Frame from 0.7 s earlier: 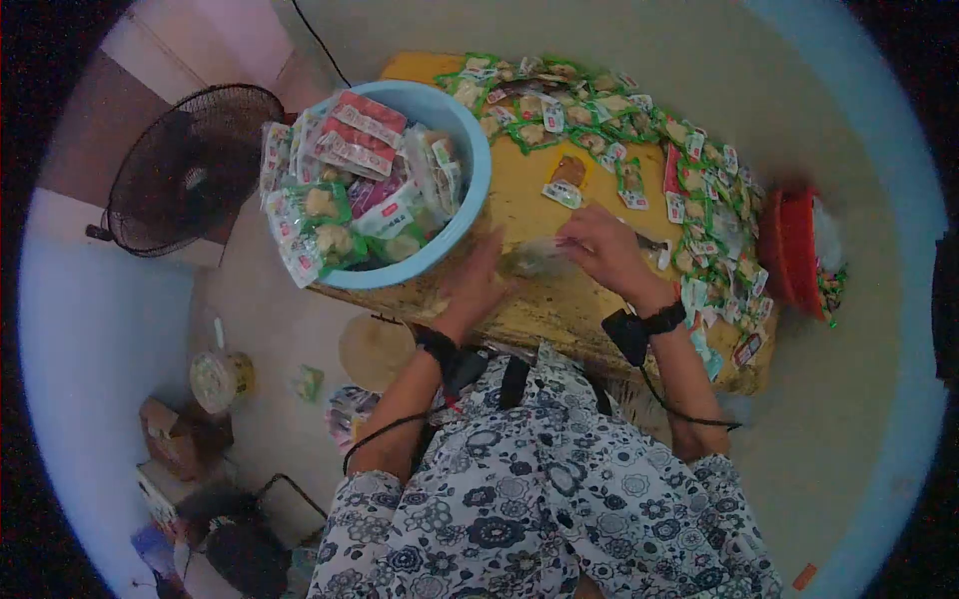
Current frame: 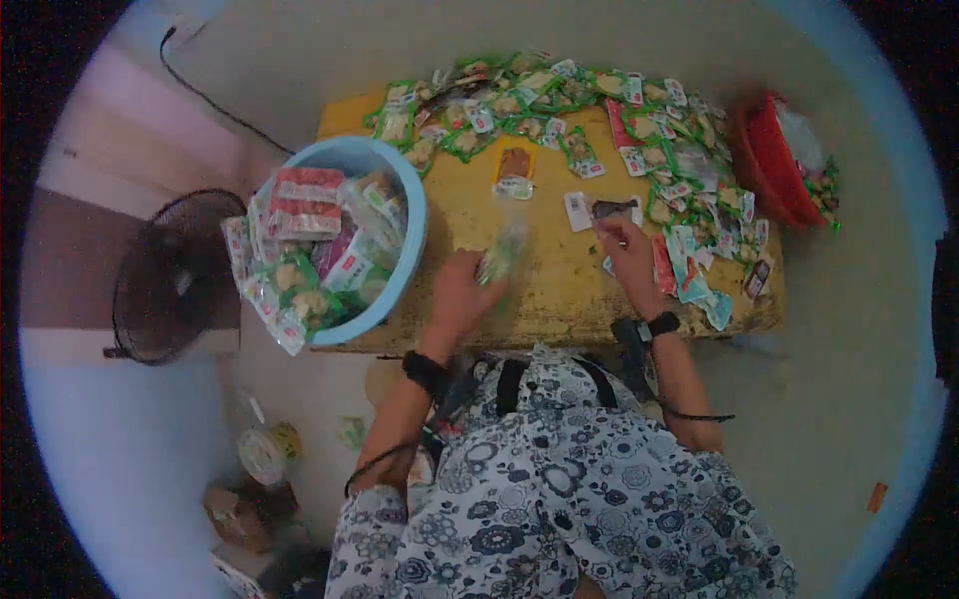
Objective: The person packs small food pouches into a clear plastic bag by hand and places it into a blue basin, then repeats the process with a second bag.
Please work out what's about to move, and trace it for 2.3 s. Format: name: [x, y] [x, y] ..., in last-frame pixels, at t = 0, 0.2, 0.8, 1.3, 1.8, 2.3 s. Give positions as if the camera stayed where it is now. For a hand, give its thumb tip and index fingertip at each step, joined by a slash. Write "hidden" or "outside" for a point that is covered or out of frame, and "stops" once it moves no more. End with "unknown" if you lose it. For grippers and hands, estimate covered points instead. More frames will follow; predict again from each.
clear plastic bag of food pouches: [502, 252] [513, 245] [518, 223] [509, 271] [522, 273] [509, 274]
left hand: [502, 276]/[481, 250] [506, 271]/[484, 260] [502, 289]/[493, 266] [493, 308]/[477, 273] [493, 312]/[492, 280] [504, 299]/[502, 276]
right hand: [601, 229]/[601, 221] [592, 254]/[590, 248] [559, 263]/[571, 199] [544, 282]/[540, 258] [562, 272]/[556, 247] [554, 266]/[553, 259]

